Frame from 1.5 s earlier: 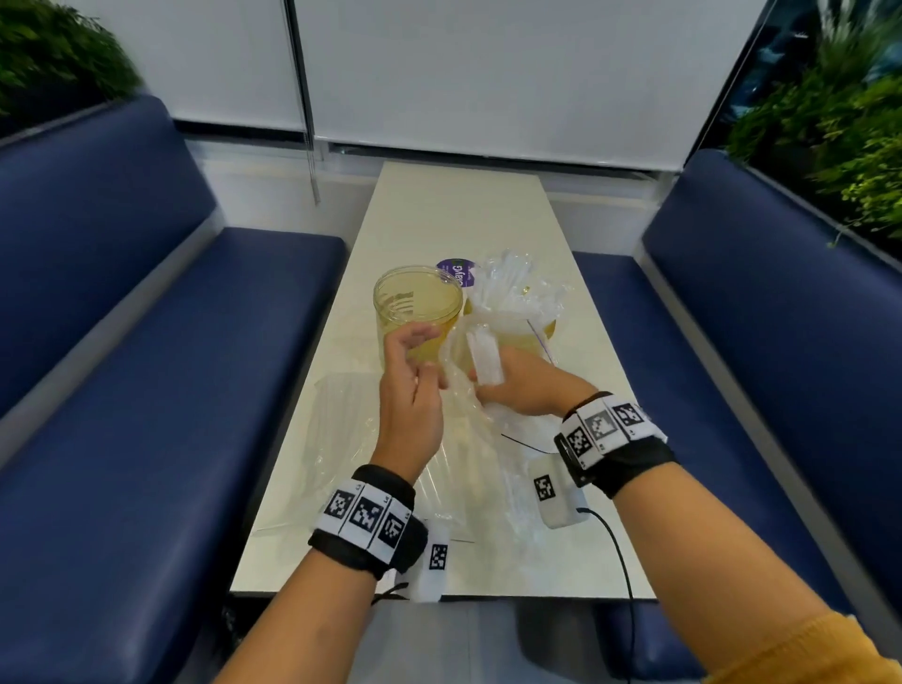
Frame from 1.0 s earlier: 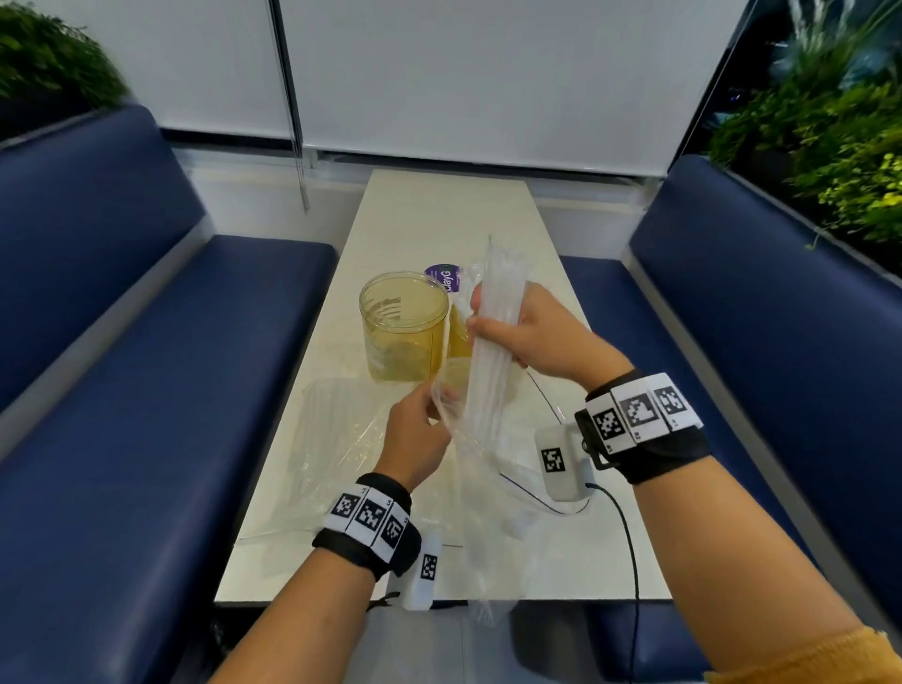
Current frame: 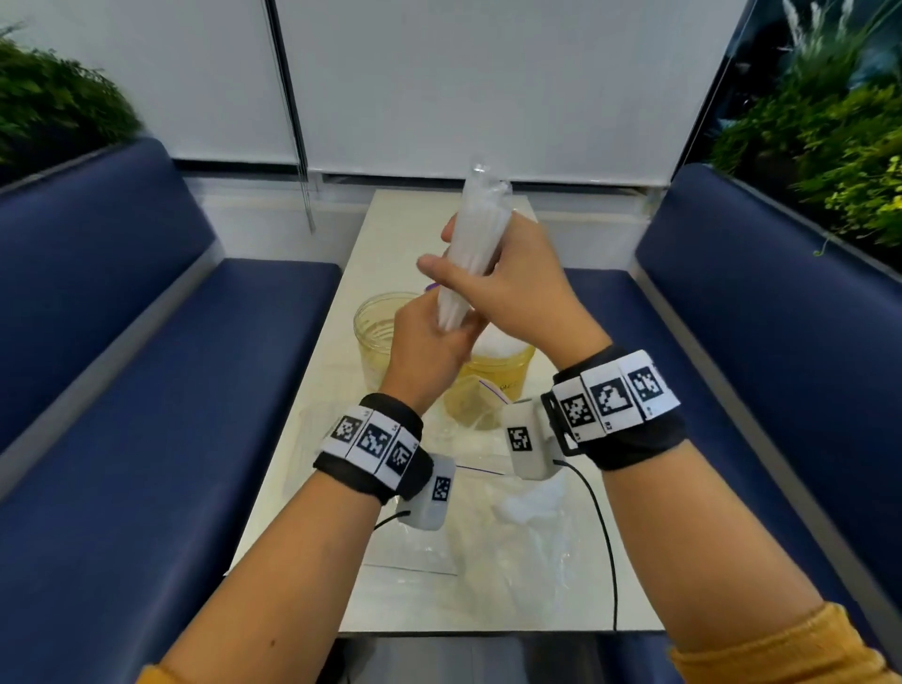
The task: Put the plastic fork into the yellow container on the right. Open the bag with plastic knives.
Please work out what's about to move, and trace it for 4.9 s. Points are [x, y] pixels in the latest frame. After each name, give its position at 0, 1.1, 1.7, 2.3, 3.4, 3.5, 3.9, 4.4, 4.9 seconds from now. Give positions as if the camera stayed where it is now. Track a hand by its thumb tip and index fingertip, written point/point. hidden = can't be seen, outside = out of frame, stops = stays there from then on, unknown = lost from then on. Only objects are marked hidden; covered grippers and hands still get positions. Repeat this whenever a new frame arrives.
bunch of wrapped white plastic forks: [469, 254] [525, 166] [486, 285] [472, 315] hidden hidden hidden hidden hidden
clear zip bag for forks: [524, 519] [510, 500] [506, 506] [506, 503] [517, 511] [518, 514] [517, 494] [494, 495] [510, 496]
clear zip bag for knives: [395, 529] [395, 529] [395, 529] [395, 529] [395, 529] [395, 529] [395, 529] [395, 529] [360, 493]
left hand: [485, 309]/[471, 324] [483, 407]/[453, 373] [470, 456]/[454, 437] [469, 454]/[458, 436] [492, 463]/[480, 452] [501, 509]/[486, 460] [480, 443]/[463, 468] [454, 489]/[440, 509] [340, 471]/[333, 459]
right hand: [422, 253]/[445, 239] [515, 103]/[538, 159] [459, 263]/[493, 251] [458, 273]/[460, 276] [495, 288]/[503, 278] [494, 285]/[500, 267] [547, 349]/[545, 347] [525, 476]/[527, 453] [528, 400]/[518, 376]

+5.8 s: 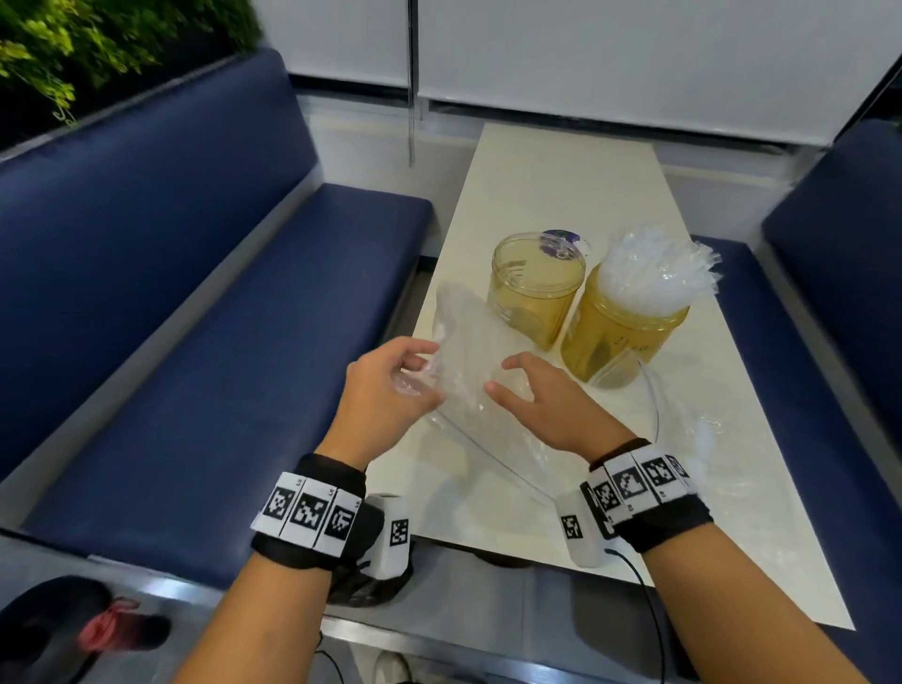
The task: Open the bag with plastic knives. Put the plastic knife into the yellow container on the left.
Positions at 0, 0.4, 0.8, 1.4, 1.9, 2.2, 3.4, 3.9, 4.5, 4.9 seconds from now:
clear zip bag for knives: [476, 384] [503, 358] [515, 367] [536, 422] [563, 427] [563, 428] [572, 414] [559, 405] [557, 413] [546, 416]
left hand: [444, 395]/[439, 347] [470, 290]/[474, 271] [486, 313]/[476, 298] [545, 352]/[522, 381] [554, 359]/[554, 395] [558, 350]/[555, 386] [552, 348]/[580, 354] [497, 354]/[514, 301] [491, 354]/[522, 304] [507, 348]/[523, 308]
right hand: [487, 385]/[500, 367] [512, 386]/[529, 357] [545, 284]/[540, 284] [534, 356]/[530, 357] [562, 345]/[565, 381] [565, 362]/[564, 385] [592, 350]/[585, 341] [642, 346]/[631, 321] [532, 328]/[548, 296] [518, 320]/[530, 317]

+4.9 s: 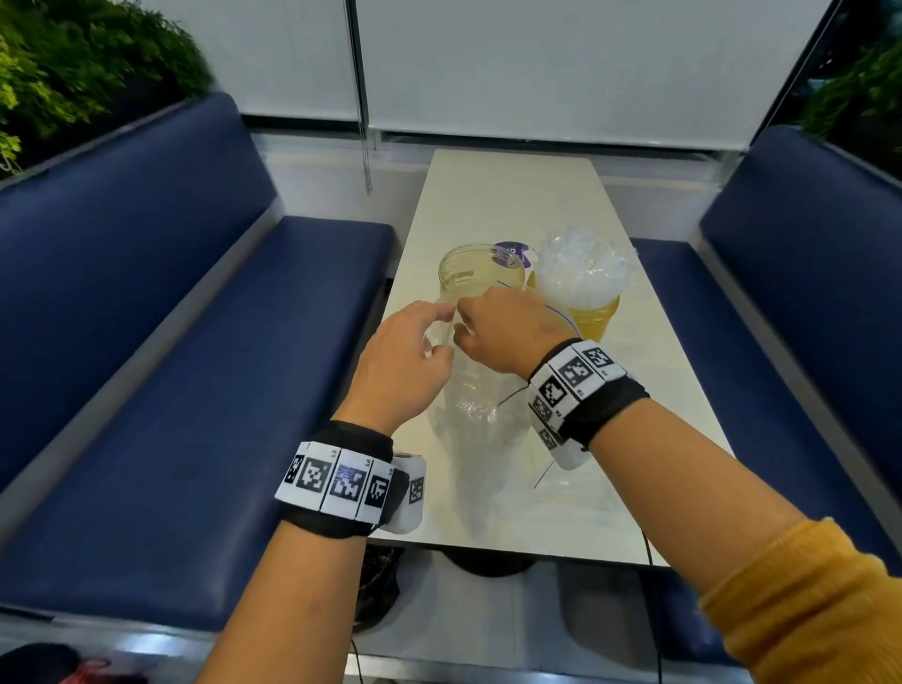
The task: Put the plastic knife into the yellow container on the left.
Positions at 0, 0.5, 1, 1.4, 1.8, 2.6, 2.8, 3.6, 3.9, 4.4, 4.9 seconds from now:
clear zip bag for knives: [482, 402] [484, 402] [480, 399] [463, 404] [450, 395] [413, 376] [416, 371] [425, 370] [437, 372] [439, 390] [430, 405]
bunch of wrapped clear plastic knives: hidden [430, 306] [433, 274] [435, 279] hidden [464, 182] [463, 193] [460, 246] stops
left hand: [443, 345]/[457, 307] [506, 347]/[444, 323] [471, 307]/[455, 308] [468, 328]/[440, 307] [441, 328]/[400, 313] [387, 329]/[369, 296] [390, 325]/[373, 295] [397, 319]/[385, 294] [386, 319]/[393, 286] [375, 334]/[400, 289] [369, 352]/[394, 302]
right hand: [456, 320]/[470, 317] [427, 270]/[443, 265] [393, 290]/[434, 254] [411, 277]/[428, 291] [444, 118]/[470, 158] [499, 147]/[508, 158] [494, 166]/[505, 170] [456, 252]/[491, 248] [461, 213]/[489, 187] [405, 363]/[399, 327] [373, 355]/[383, 346]

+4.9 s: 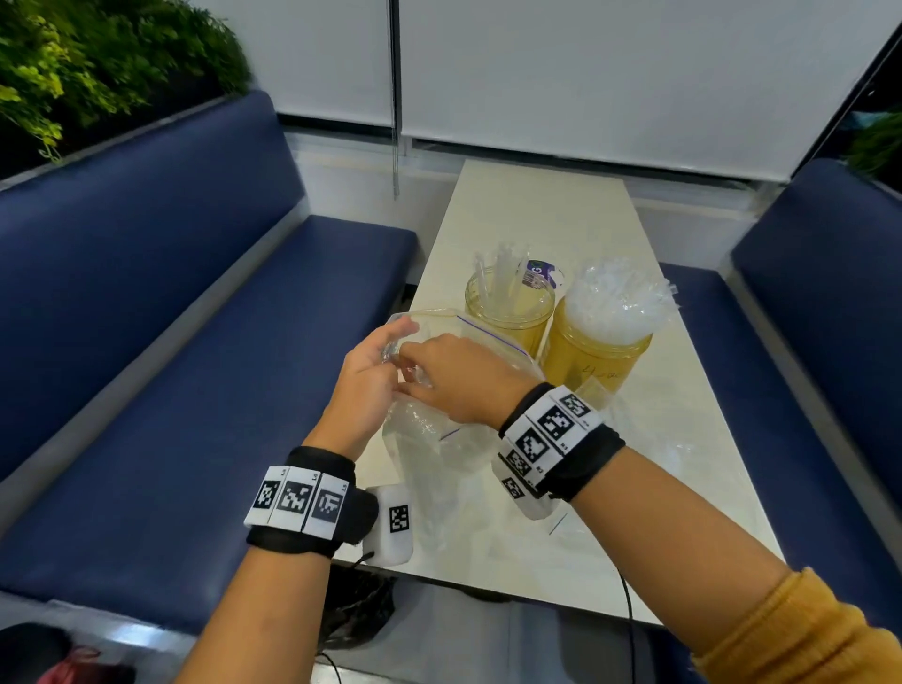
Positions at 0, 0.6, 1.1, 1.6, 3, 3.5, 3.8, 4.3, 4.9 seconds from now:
clear zip bag for knives: [448, 437] [456, 445] [451, 454] [454, 415] [461, 416] [448, 436] [440, 438] [444, 429] [434, 427]
bunch of wrapped clear plastic knives: [416, 395] [417, 339] [411, 315] [529, 126] [497, 281] stops
bunch of wrapped clear plastic knives: hidden hidden hidden hidden hidden hidden hidden [429, 374] [389, 334]
left hand: [389, 376]/[419, 326] [487, 373]/[443, 328] [447, 354]/[442, 345] [425, 368]/[411, 350] [403, 358]/[420, 332] [403, 371]/[415, 320] [401, 367]/[406, 321] [447, 393]/[422, 332] [427, 350]/[422, 337]
right hand: [394, 381]/[404, 370] [374, 283]/[400, 282] [378, 311]/[406, 311] [537, 36]/[562, 76] [504, 246]/[511, 228] [415, 410]/[446, 384] [432, 388]/[437, 385] [445, 333]/[446, 333] [317, 299]/[382, 303]

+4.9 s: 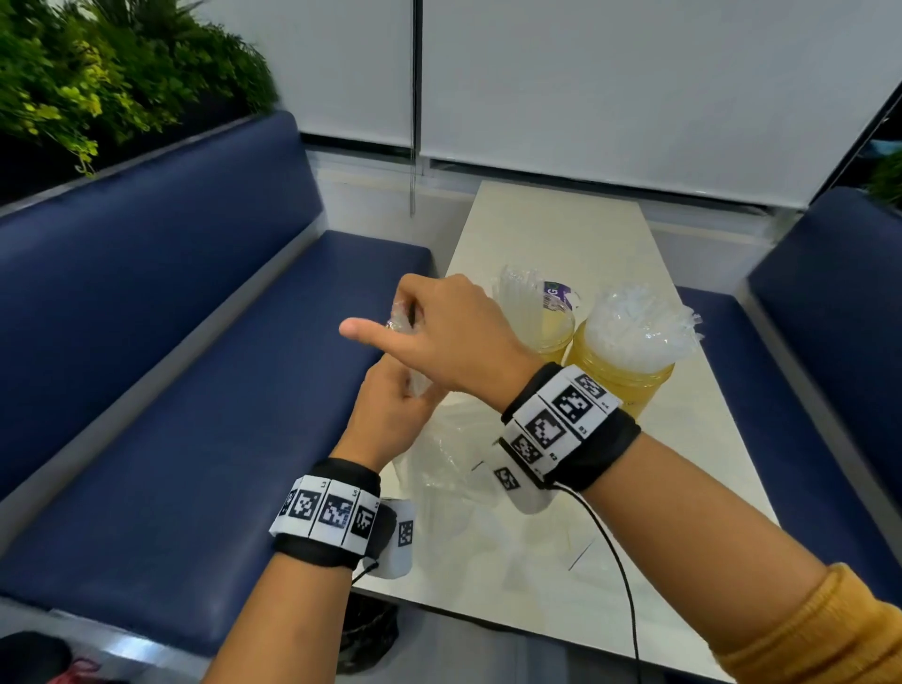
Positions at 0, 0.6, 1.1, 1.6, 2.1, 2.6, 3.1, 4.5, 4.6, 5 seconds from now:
clear zip bag for knives: [454, 454] [467, 449] [464, 433] [468, 434] [453, 443] [448, 440] [462, 449] [476, 466] stops
bunch of wrapped clear plastic knives: [414, 360] [470, 240] [544, 271] [528, 310] hidden hidden hidden hidden hidden hidden
bunch of wrapped clear plastic knives: hidden hidden hidden hidden hidden hidden hidden [470, 410] [469, 400] [469, 361]
left hand: [449, 374]/[444, 362] [446, 379]/[438, 374] [439, 374]/[435, 361] [423, 380]/[434, 345] [420, 372]/[438, 337] [432, 369]/[454, 335] [432, 369]/[474, 365] [513, 449]/[475, 354] [519, 444]/[478, 360] [488, 372]/[466, 380]
right hand: [346, 324]/[407, 328] [472, 167]/[496, 210] [537, 226]/[553, 246] [515, 271]/[556, 246] [428, 402]/[431, 377] [474, 413]/[461, 400] [462, 460]/[476, 430] [480, 403]/[475, 385] [483, 388]/[483, 373] [438, 305]/[462, 321]

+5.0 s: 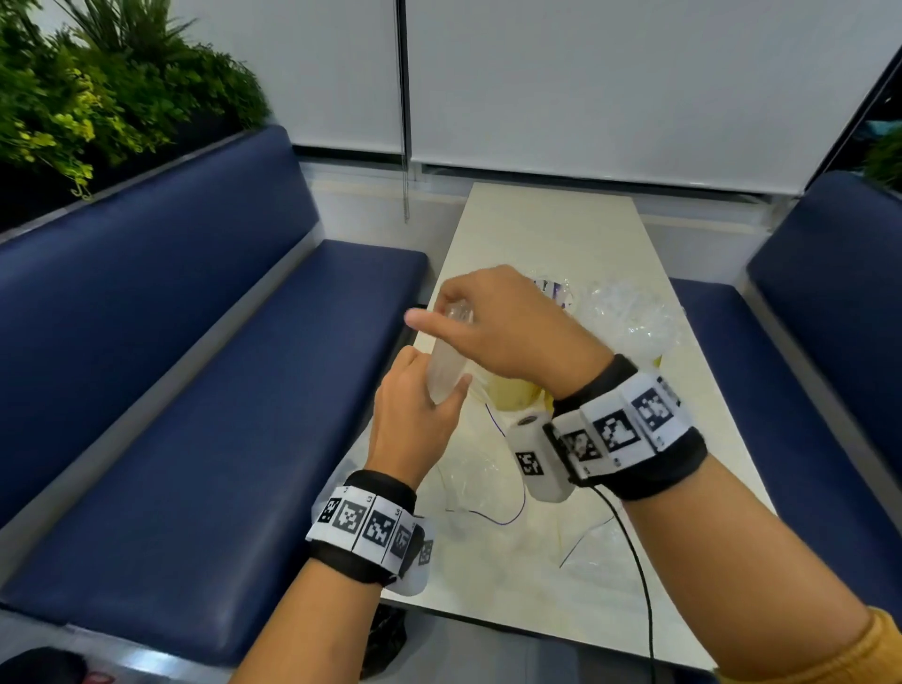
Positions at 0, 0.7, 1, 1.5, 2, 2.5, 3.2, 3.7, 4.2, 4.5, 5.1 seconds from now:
clear zip bag for knives: [454, 465] [444, 455] [446, 441] [451, 430] [459, 417] [446, 441] [454, 444] [446, 448] [450, 446] [442, 429] [445, 416]
bunch of wrapped clear plastic knives: [447, 362] [489, 269] [541, 235] [506, 309] hidden hidden hidden hidden hidden hidden hidden
thin bunch of wrapped clear plastic knives: hidden hidden hidden hidden hidden hidden [453, 407] [454, 369] [446, 311] [566, 173] [523, 310]
left hand: [469, 372]/[447, 381] [470, 396]/[444, 377] [440, 390]/[445, 362] [413, 382]/[442, 326] [428, 371]/[447, 329] [444, 391]/[460, 342] [461, 409]/[456, 348] [469, 379]/[444, 370] [464, 377]/[449, 373] [441, 382]/[436, 355] [420, 375]/[438, 332]
right hand: [409, 309]/[437, 324] [512, 145]/[523, 174] [574, 115]/[585, 135] [499, 270]/[520, 275] [500, 274]/[514, 297] [444, 483]/[443, 420] [461, 399]/[454, 385] [446, 316]/[467, 335] [427, 256]/[458, 301] [577, 91]/[571, 143] [515, 312]/[538, 309]

